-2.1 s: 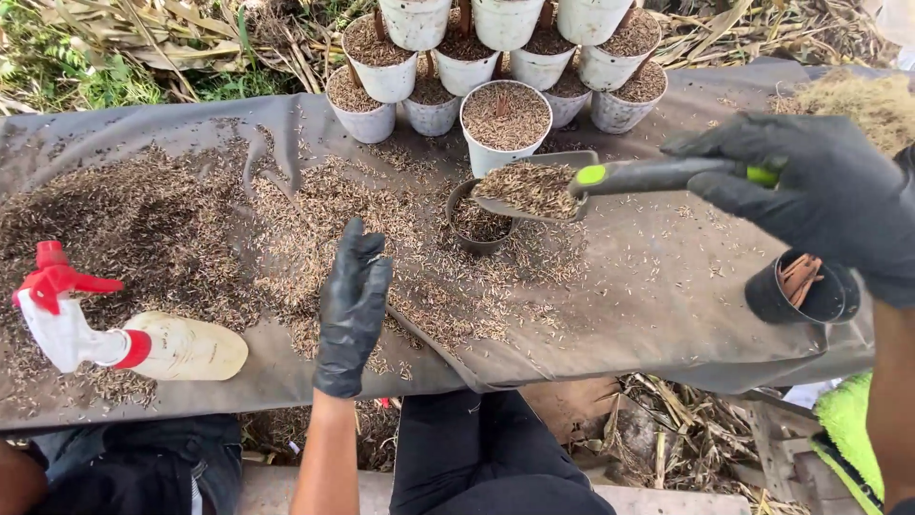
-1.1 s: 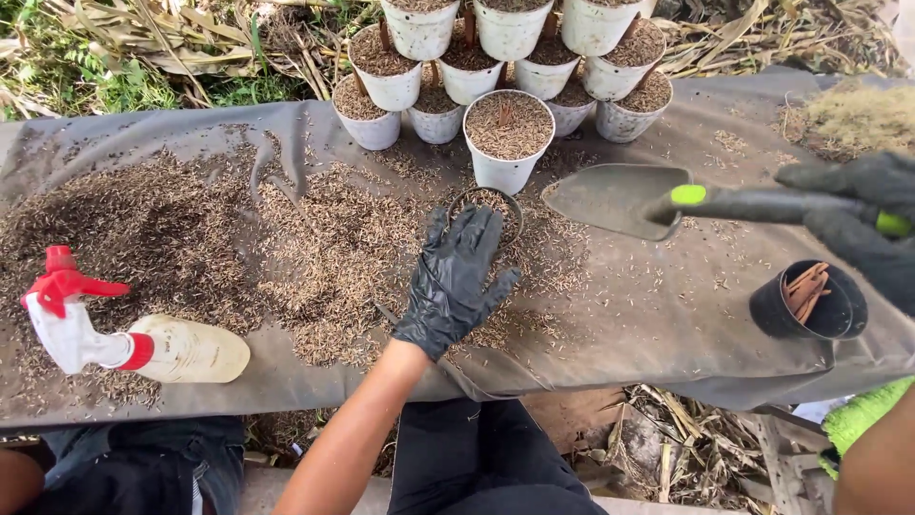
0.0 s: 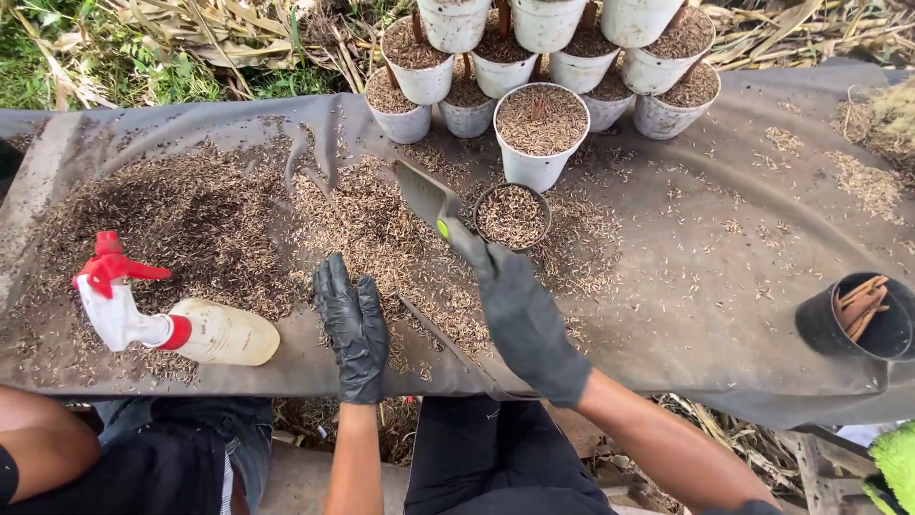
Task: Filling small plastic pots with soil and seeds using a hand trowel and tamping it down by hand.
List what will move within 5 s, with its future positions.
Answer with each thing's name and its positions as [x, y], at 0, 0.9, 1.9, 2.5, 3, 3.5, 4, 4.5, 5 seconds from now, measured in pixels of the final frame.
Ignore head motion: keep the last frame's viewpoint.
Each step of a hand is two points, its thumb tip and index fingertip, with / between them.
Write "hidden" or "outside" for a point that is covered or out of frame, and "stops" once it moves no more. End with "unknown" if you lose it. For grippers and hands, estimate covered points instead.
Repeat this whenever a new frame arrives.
grey hand trowel with green accents: [446, 229] [431, 248] [603, 206] [632, 189] [710, 224] [656, 250] [650, 256] stops
left hand: [372, 272]/[330, 251] [298, 226]/[297, 188] [428, 275]/[406, 227] [518, 256]/[503, 182] [521, 267]/[522, 203] [543, 260]/[543, 190] [525, 253]/[510, 194] [520, 266]/[528, 213] [518, 257]/[501, 193]
right hand: [497, 274]/[471, 236] [479, 289]/[477, 259] [703, 219]/[697, 200] [741, 172]/[742, 153] [845, 237]/[850, 232] [723, 300]/[736, 293] [686, 301]/[714, 300] [782, 312]/[787, 305] [852, 295]/[886, 285]

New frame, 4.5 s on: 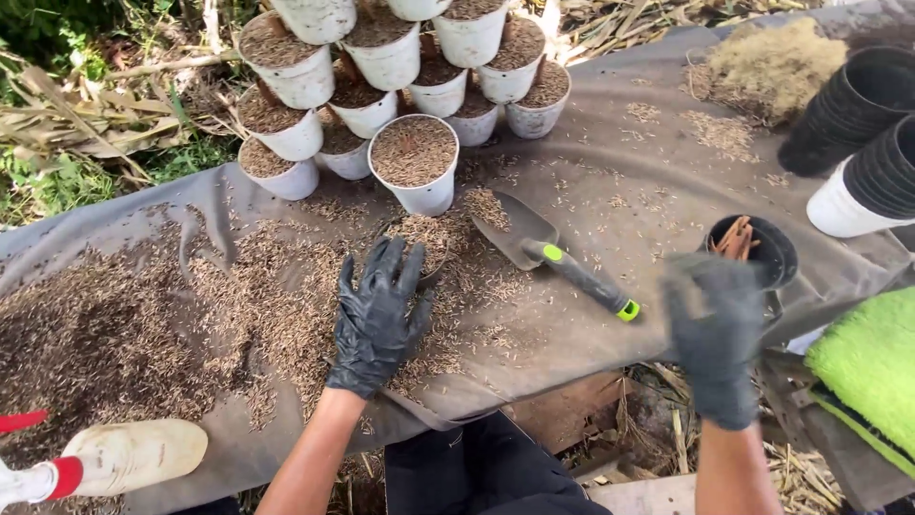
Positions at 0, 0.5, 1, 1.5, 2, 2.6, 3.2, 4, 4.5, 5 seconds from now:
small black plastic pot: [416, 248] [418, 249] [418, 251] [442, 283] [458, 297] [451, 301] stops
brown cinnamon-like stick: hidden hidden [753, 242] [734, 228] [472, 273] [458, 287] hidden hidden hidden hidden
left hand: [430, 294]/[421, 242] [425, 285]/[387, 231] [439, 273]/[377, 216] [471, 309]/[409, 245] [487, 331]/[420, 257] [484, 322]/[405, 258] [483, 328]/[407, 265] [483, 330]/[407, 264] [484, 329]/[408, 262] [477, 337]/[406, 270]
right hand: [670, 271]/[672, 263] [727, 237]/[752, 221] [779, 229]/[773, 212] [764, 207]/[757, 186] [472, 267]/[473, 248] [444, 295]/[450, 276] [436, 303]/[457, 269] [440, 289]/[458, 271] stops

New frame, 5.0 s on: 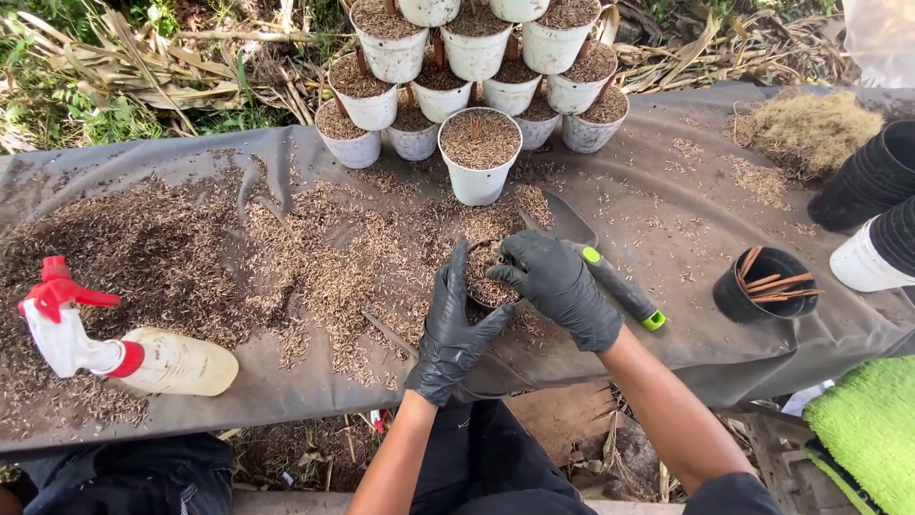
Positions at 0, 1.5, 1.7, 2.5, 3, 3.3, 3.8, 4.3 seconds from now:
left hand: [516, 310]/[460, 238] [489, 246]/[489, 241] [489, 236]/[491, 234] [421, 211]/[378, 155] [503, 296]/[497, 242] [499, 280]/[496, 237] [501, 315]/[499, 280] [514, 312]/[511, 282]
right hand: [488, 269]/[504, 256] [509, 294]/[498, 249] [509, 292]/[498, 248] [529, 288]/[523, 240] [503, 315]/[498, 254] [506, 312]/[493, 254] [504, 322]/[507, 296] [505, 319]/[508, 296]

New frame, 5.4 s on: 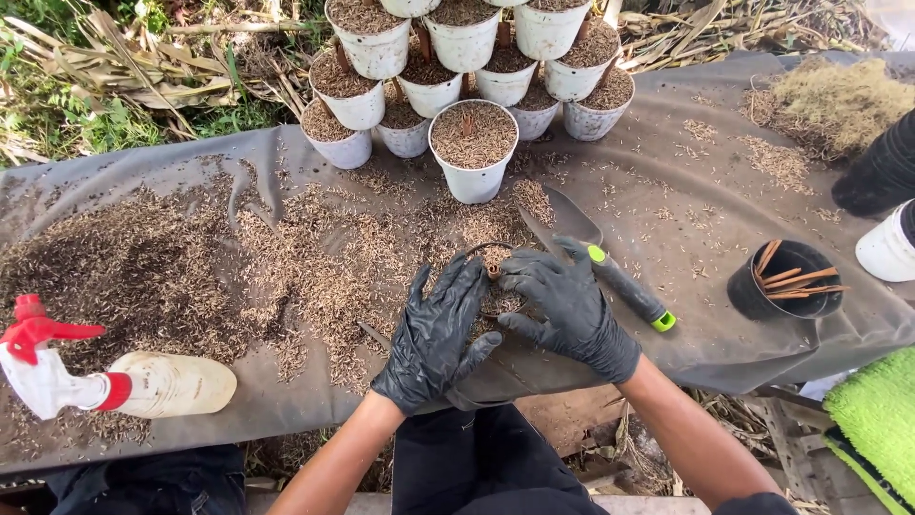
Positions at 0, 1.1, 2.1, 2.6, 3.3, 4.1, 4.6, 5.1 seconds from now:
grey hand trowel with green accents: [596, 255] [596, 255] [600, 251] [599, 230] [471, 340] [397, 316] [400, 319] [582, 232]
left hand: [506, 336]/[498, 275] [500, 320]/[504, 257] [463, 308]/[433, 245] [362, 313]/[312, 269] [299, 324]/[282, 288] [305, 274]/[313, 229] [240, 332]/[243, 288] [323, 327]/[324, 283]
right hand: [502, 317]/[509, 283] [508, 310]/[503, 262] [631, 285]/[640, 266] [631, 253]/[628, 222] [527, 378]/[511, 330] [461, 347]/[410, 310] [443, 358]/[413, 321] [646, 281]/[625, 234]

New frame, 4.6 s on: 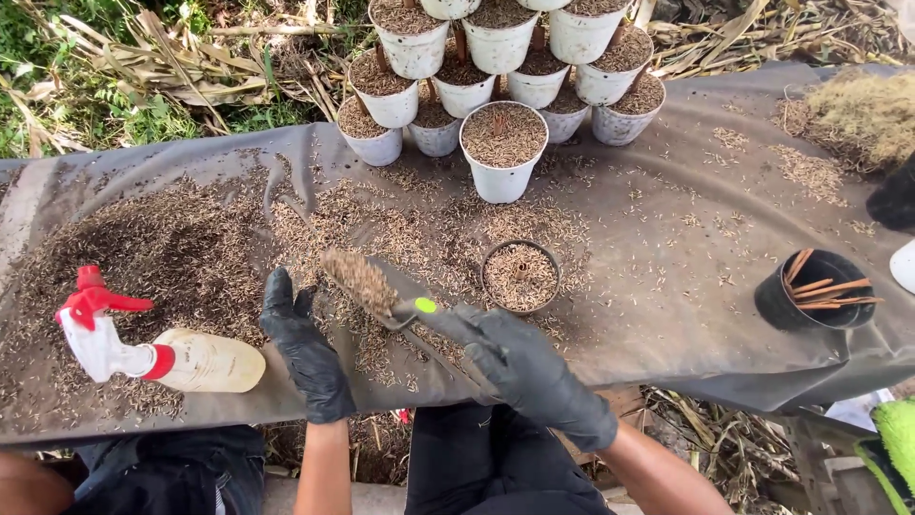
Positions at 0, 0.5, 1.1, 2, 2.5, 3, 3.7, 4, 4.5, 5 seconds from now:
grey hand trowel with green accents: [426, 306] [608, 228] [642, 264] [641, 250] [639, 250] [637, 248] [613, 255] [614, 266] [664, 250] [467, 404]
left hand: [273, 313]/[276, 273] [352, 311]/[353, 270] [524, 313]/[490, 240] [544, 301]/[497, 227] [538, 298]/[498, 226] [543, 299]/[497, 225] [554, 295]/[505, 220] [539, 298]/[519, 235] [438, 286]/[414, 230] [300, 253]/[302, 231]
right hand: [465, 348]/[437, 311] [671, 280]/[650, 232] [722, 299]/[693, 255] [728, 283]/[692, 244] [723, 281]/[684, 248] [720, 274]/[676, 248] [706, 277]/[647, 256] [686, 301]/[668, 265] [713, 323]/[723, 273] [545, 463]/[471, 410]

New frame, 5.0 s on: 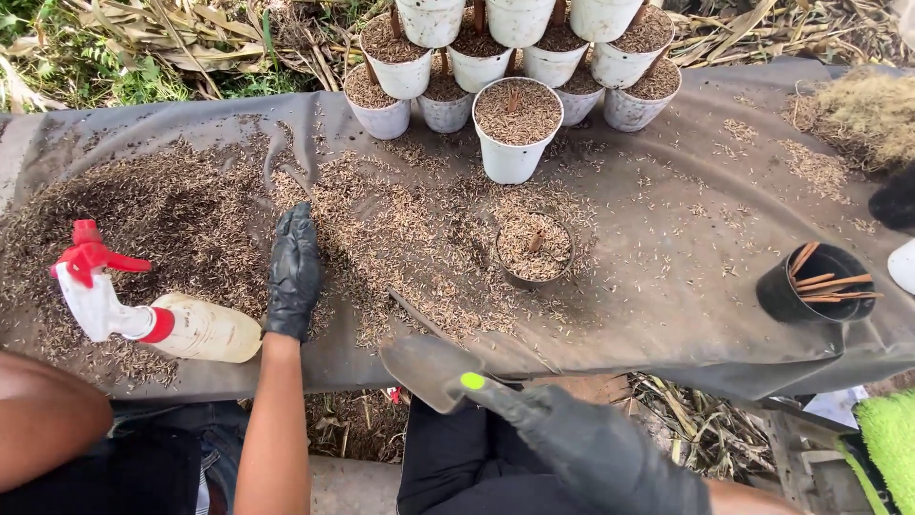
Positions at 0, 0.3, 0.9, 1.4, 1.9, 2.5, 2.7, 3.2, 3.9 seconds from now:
grey hand trowel with green accents: [473, 382] [413, 336] [397, 269] [594, 213] [642, 259] [651, 257] [658, 259] [665, 255] [663, 248]
left hand: [305, 223]/[306, 202] [325, 225]/[333, 215] [245, 261]/[265, 212] [389, 259]/[374, 230] [529, 287]/[513, 208] [549, 280]/[520, 199] [554, 277]/[526, 197] [555, 273]/[535, 195] [560, 273]/[535, 192]
right hand: [549, 442]/[476, 388] [460, 389]/[427, 361] [438, 302]/[446, 295] [641, 255]/[653, 258] [710, 303]/[676, 262] [737, 298]/[684, 260] [732, 308]/[694, 266] [738, 303]/[713, 265] [736, 294]/[721, 262]

